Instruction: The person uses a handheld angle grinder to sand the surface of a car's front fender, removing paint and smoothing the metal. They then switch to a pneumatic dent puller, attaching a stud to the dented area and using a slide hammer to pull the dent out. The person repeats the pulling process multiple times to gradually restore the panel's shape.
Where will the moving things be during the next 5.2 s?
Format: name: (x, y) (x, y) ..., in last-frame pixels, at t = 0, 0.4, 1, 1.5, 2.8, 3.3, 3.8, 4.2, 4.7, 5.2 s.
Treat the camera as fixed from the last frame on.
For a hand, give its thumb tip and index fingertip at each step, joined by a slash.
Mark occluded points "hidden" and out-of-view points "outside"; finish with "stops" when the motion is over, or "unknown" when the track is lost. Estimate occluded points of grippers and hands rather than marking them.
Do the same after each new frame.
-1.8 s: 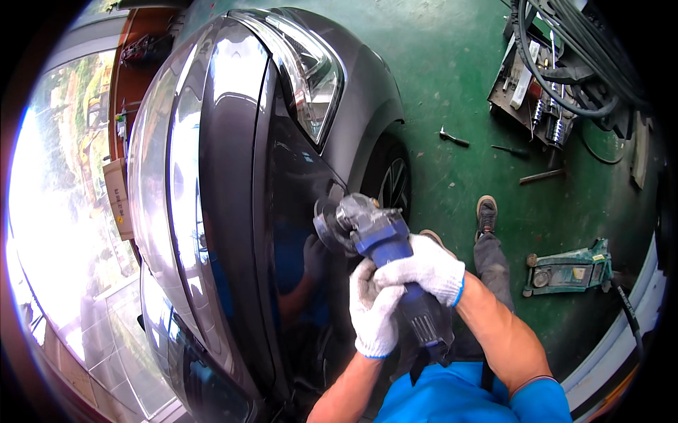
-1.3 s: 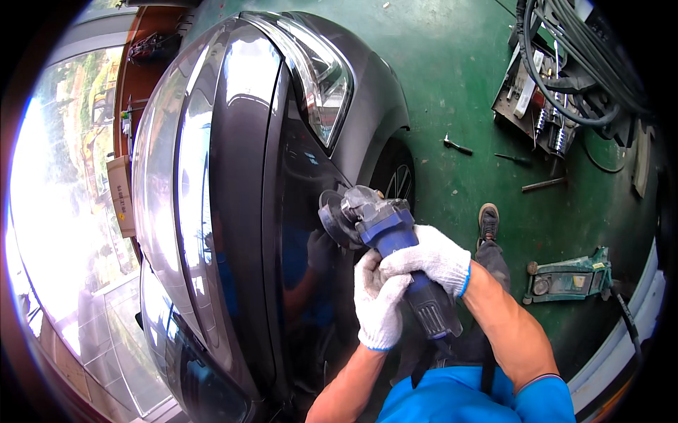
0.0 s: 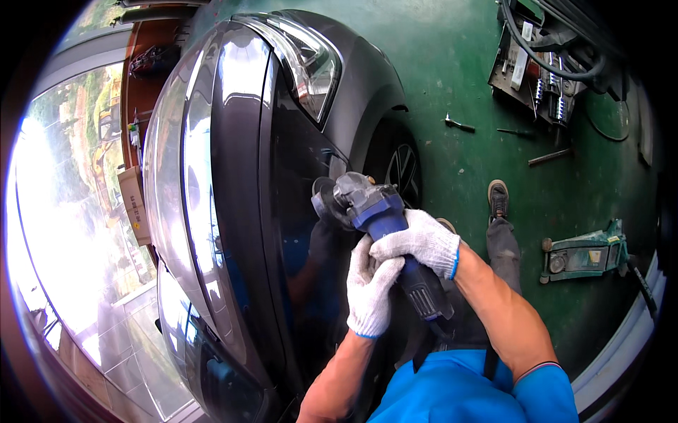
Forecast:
blue angle grinder: (386, 231) (386, 237) (412, 259) (380, 251) (470, 238) (443, 238) (391, 238) (392, 241) (398, 252) (397, 243)
left hand: (395, 263)/(376, 233) (395, 268)/(379, 241) (407, 297)/(396, 270) (369, 266)/(380, 258) (364, 275)/(363, 240) (420, 294)/(413, 277) (387, 254)/(393, 240) (394, 259)/(384, 245) (395, 275)/(393, 259) (391, 256)/(395, 246)
right hand: (379, 248)/(375, 241) (380, 256)/(377, 248) (405, 277)/(405, 264) (366, 277)/(375, 247) (463, 252)/(463, 236) (431, 255)/(437, 238) (381, 264)/(391, 233) (386, 259)/(384, 245) (390, 272)/(393, 253) (391, 259)/(397, 242)

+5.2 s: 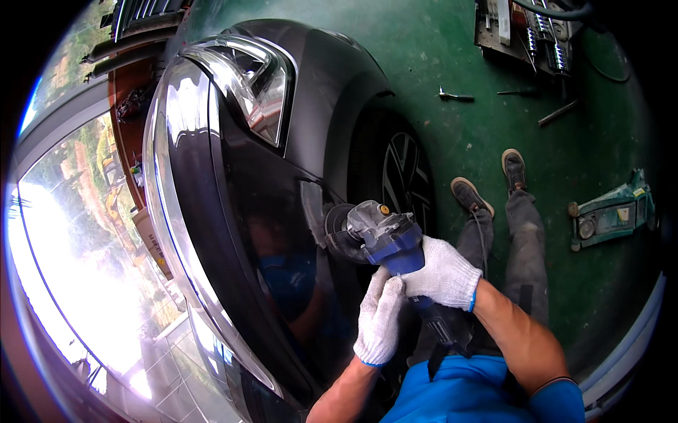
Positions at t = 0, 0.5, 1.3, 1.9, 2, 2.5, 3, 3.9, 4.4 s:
blue angle grinder: (400, 259) (405, 246) (399, 247) (434, 260) (449, 256) (436, 270) (463, 262) (512, 247) (454, 263)
left hand: (393, 279)/(400, 261) (425, 283)/(387, 255) (416, 284)/(380, 255) (448, 316)/(412, 275) (463, 334)/(431, 292) (483, 342)/(440, 314) (504, 343)/(488, 314) (513, 311)/(495, 289) (455, 300)/(440, 278)
right hand: (394, 282)/(401, 256) (421, 246)/(390, 263) (414, 247)/(383, 266) (447, 266)/(420, 272) (455, 259)/(438, 256) (445, 281)/(420, 285) (462, 283)/(456, 271) (498, 260)/(504, 251) (447, 292)/(456, 254)

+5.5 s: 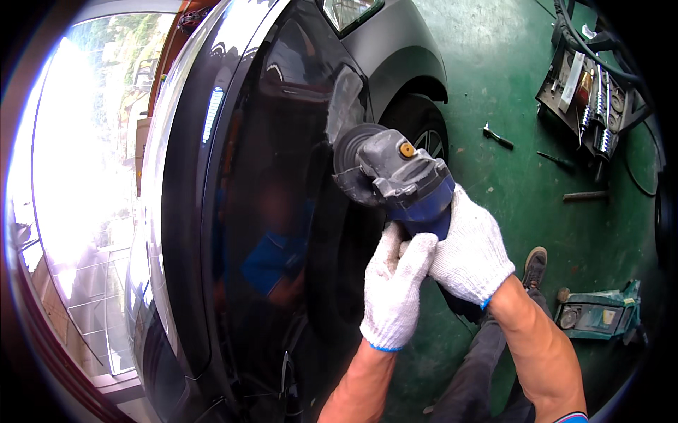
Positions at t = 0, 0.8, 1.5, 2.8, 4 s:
blue angle grinder: (418, 201) (467, 244) (427, 310) hidden hidden
left hand: (427, 236)/(416, 208) (469, 311)/(438, 268) (443, 312)/(440, 317) (609, 129)/(592, 113) unknown
right hand: (419, 232)/(439, 203) (447, 273)/(462, 243) (523, 304)/(529, 295) unknown

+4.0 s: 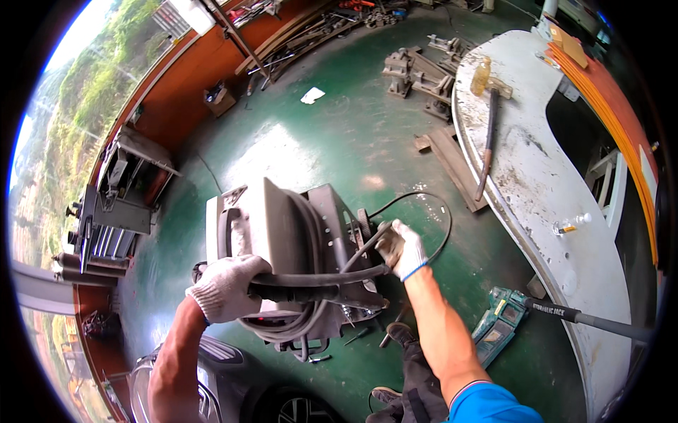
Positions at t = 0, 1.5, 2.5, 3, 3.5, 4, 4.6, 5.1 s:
copper ground electrode with cable: (388, 243) outside outside outside outside stops
left hand: (255, 297)/(264, 275) outside outside outside outside outside outside outside
right hand: (401, 220)/(394, 226) outside outside outside outside outside outside outside

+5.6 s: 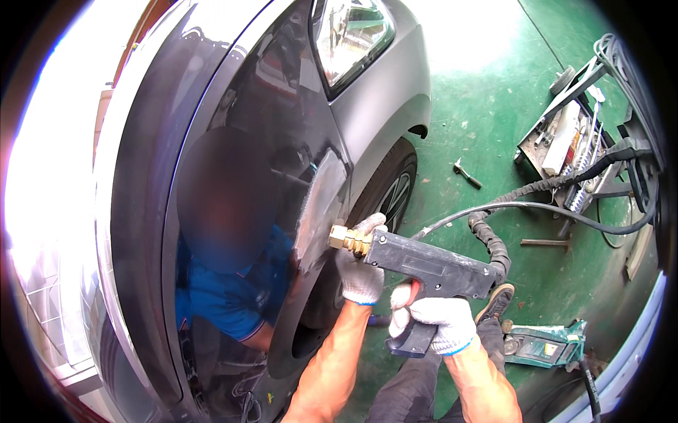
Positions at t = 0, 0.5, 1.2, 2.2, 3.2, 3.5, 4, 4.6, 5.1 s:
stud welding gun with brass tip: (429, 268) (491, 321) (575, 368) (624, 339) (610, 327) (609, 325) (581, 338) (529, 392) (516, 318)
handful of metal washers: hidden hidden hidden hidden hidden hidden (593, 271) (363, 299) (358, 281)
single metal pulling washer: hidden hidden hidden hidden hidden hidden hidden (360, 267) (343, 244)
left hand: (370, 236)/(372, 221) (370, 239)/(364, 220) (520, 286)/(516, 266) unknown
right hand: (419, 307)/(396, 296) (497, 355)/(462, 335) (577, 390)/(558, 383) (624, 358)/(620, 339) (611, 352)/(603, 344) (613, 349)/(602, 344) (595, 361)/(575, 360) (559, 384)/(498, 366) (514, 323)/(489, 313)

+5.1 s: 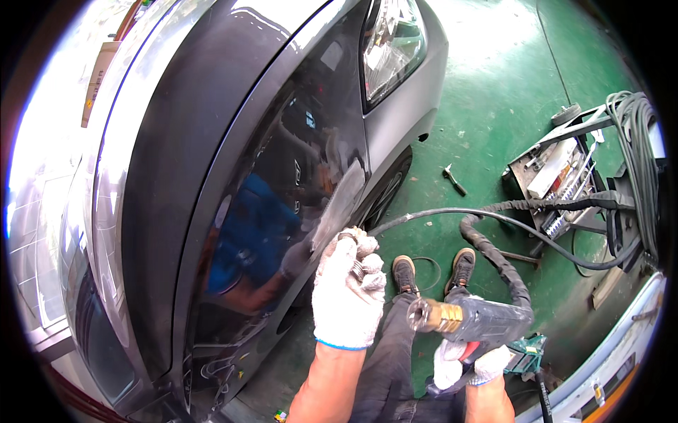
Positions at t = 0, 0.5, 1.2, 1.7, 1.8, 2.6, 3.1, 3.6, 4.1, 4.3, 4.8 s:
stud welding gun with brass tip: (482, 320) (487, 298) (478, 284) (473, 281) (473, 280) (467, 279) (466, 279) (463, 279) (499, 296) (500, 294) (509, 298)
handful of metal washers: (357, 272) (372, 248) (384, 254) (381, 253) (381, 253) (382, 253) (379, 256) (376, 255) (394, 286) (376, 279) (371, 275)
single metal pulling washer: (347, 238) (356, 212) (364, 215) (361, 213) stops
left hand: (344, 241)/(352, 234) (357, 221)/(365, 212) (368, 221)/(376, 216) (362, 216)/(375, 213) (361, 216)/(375, 212) (355, 222)/(375, 210) (356, 234)/(373, 215) (356, 228)/(372, 211) (389, 295)/(392, 266) (373, 285)/(368, 256) (372, 277)/(364, 255)
right hand: (480, 324)/(460, 312) (477, 350)/(470, 269) (447, 326)/(460, 264) (440, 322)/(463, 253) (438, 322)/(464, 251) (432, 324)/(464, 248) (434, 325)/(462, 250) (435, 329)/(457, 247) (479, 339)/(493, 274) (480, 339)/(487, 282) (488, 341)/(483, 299)

